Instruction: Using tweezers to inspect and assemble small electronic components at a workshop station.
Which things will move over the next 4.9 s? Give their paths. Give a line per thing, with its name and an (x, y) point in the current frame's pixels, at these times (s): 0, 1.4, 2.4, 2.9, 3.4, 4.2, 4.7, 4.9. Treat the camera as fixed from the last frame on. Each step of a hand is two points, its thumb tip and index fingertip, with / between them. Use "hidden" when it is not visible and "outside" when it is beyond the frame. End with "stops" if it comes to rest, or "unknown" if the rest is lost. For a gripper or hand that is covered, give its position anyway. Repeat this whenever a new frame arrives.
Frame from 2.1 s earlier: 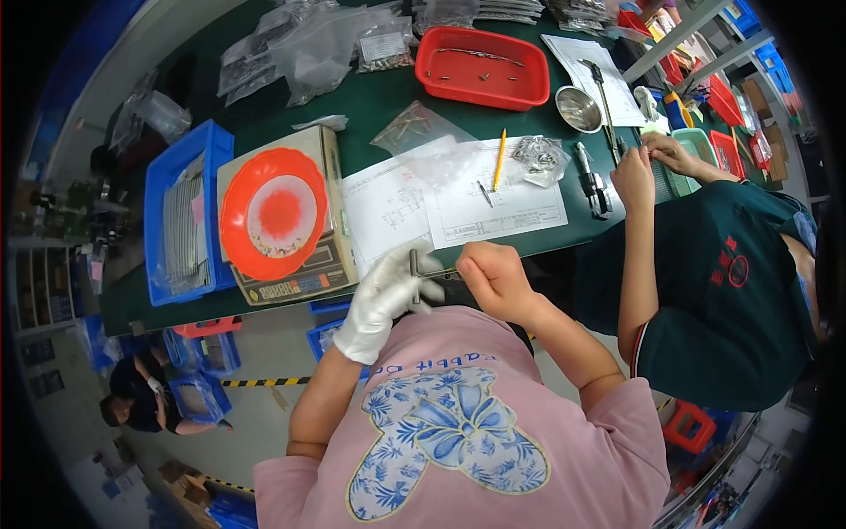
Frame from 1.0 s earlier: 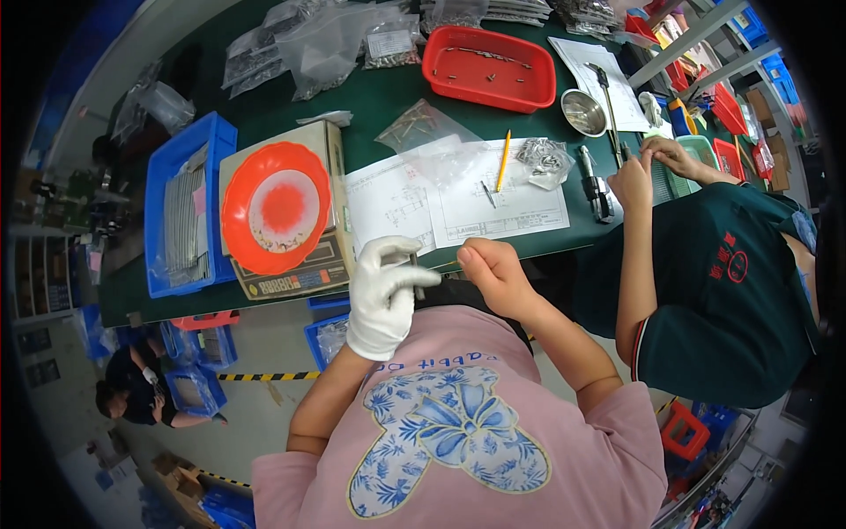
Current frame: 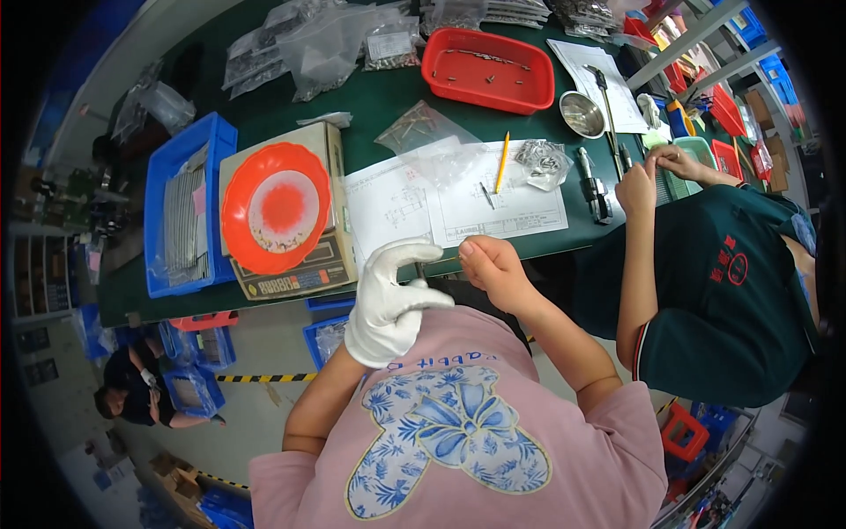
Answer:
T-handle metal tool with dark grip: (422, 272) (426, 270) (404, 257) (399, 257) (400, 260) (396, 261) (404, 257) (404, 253)
left hand: (418, 287)/(432, 271) (432, 279)/(435, 260) (415, 260)/(424, 262) (411, 260)/(420, 262) (411, 263)/(420, 263) (407, 262)/(415, 265) (414, 259)/(423, 269) (415, 257)/(425, 265)
right hand: (463, 249)/(470, 274) (461, 255)/(471, 278) (459, 259)/(455, 259) (452, 267)/(450, 260) (447, 271)/(446, 261) (446, 263)/(446, 257) (452, 256)/(453, 262) (454, 250)/(453, 256)

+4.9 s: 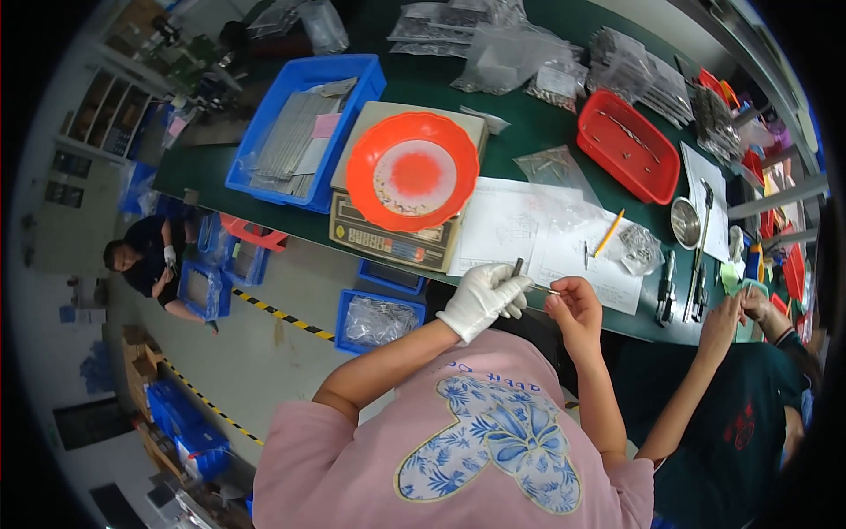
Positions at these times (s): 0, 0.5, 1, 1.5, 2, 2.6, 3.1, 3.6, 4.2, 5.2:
T-handle metal tool with dark grip: (517, 271) (516, 270) (469, 276) (454, 278) (462, 271) (453, 279) hidden hidden hidden (499, 275)
left hand: (527, 279)/(528, 290) (523, 274)/(526, 288) (479, 279)/(484, 290) (463, 283)/(470, 292) (469, 276)/(475, 284) (460, 281)/(467, 288) (482, 272)/(489, 284) (473, 252)/(476, 257) (490, 263)/(487, 244) (510, 281)/(513, 286)
right hand: (558, 289)/(553, 293) (558, 296)/(563, 294) (567, 253)/(577, 261) (576, 262)/(582, 270) (625, 236)/(620, 253) (667, 192)/(657, 202) (632, 254)/(639, 258) (596, 186)/(612, 184) (604, 245)/(604, 233) (546, 303)/(551, 297)

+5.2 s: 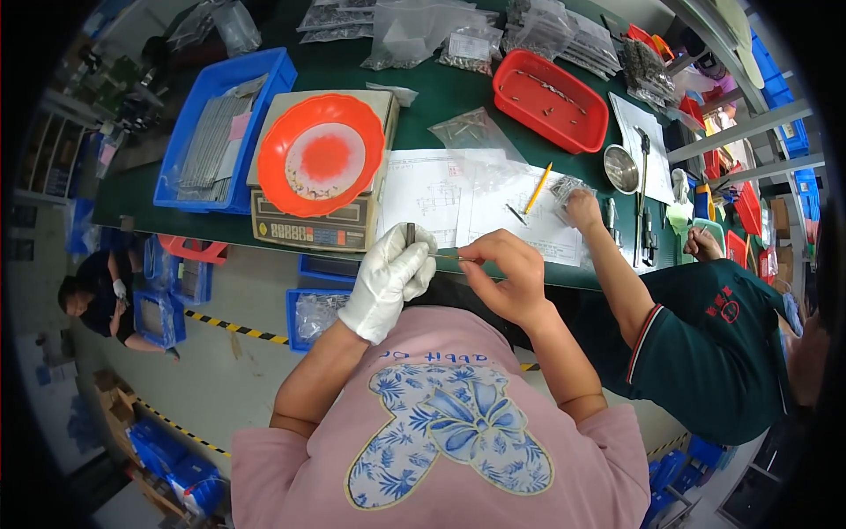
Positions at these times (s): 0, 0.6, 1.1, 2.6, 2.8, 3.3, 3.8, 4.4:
T-handle metal tool with dark grip: (411, 239) (419, 235) (421, 225) (417, 221) (419, 225) (418, 209) (426, 224) (428, 216)
left hand: (424, 243)/(428, 249) (430, 238)/(436, 243) (432, 225)/(433, 225) (418, 219)/(418, 220) (427, 220)/(428, 220) (428, 226)/(428, 219) (430, 227)/(432, 212) (440, 232)/(445, 220)
right hand: (469, 262)/(472, 254) (467, 267)/(473, 263) (460, 232)/(473, 250) (441, 227)/(445, 241) (437, 244)/(443, 239) (455, 214)/(468, 233) (467, 206)/(481, 228) (479, 214)/(491, 236)

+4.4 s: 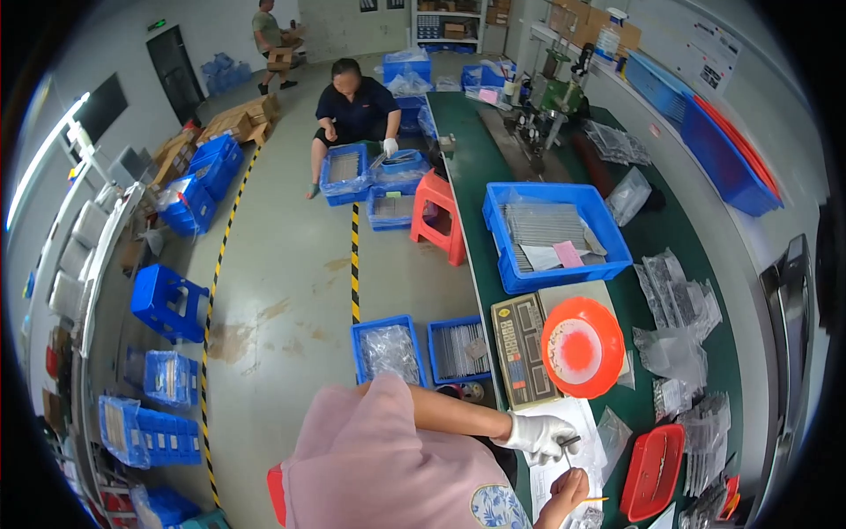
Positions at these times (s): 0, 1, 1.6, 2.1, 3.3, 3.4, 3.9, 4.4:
T-handle metal tool with dark grip: (567, 443) (557, 458) (550, 455) (552, 459) (560, 465) (552, 457) (551, 461) (551, 468)
left hand: (560, 456)/(567, 455) (558, 455)/(567, 456) (541, 460)/(552, 464) (556, 457)/(568, 452) (566, 459)/(575, 456) (549, 463)/(562, 461) (545, 466)/(558, 465) (544, 472)/(557, 473)
right hand: (579, 474)/(563, 488) (563, 487)/(550, 500) (555, 486)/(539, 495) (562, 486)/(540, 497) (562, 486)/(541, 495) (561, 483)/(540, 492) (546, 487)/(536, 497) (556, 489)/(539, 501)

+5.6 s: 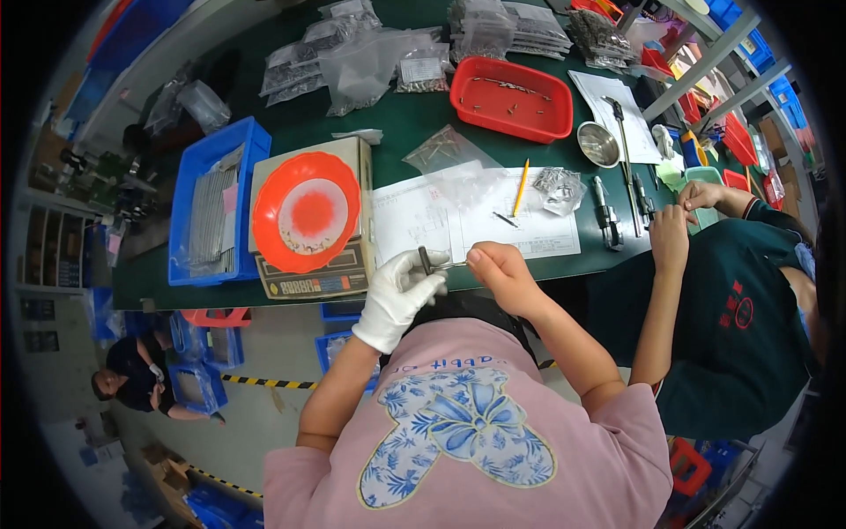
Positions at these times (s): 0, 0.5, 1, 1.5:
T-handle metal tool with dark grip: (427, 266) (422, 282) stops
small metal sleeve: (465, 263) (461, 279) (462, 274) (463, 268)
left hand: (435, 277)/(443, 262) (437, 285)/(440, 273) (431, 289)/(445, 283) (426, 283)/(434, 256)
right hand: (471, 254)/(481, 279) (464, 273)/(474, 292) (464, 282)/(477, 294) (467, 260)/(483, 284)

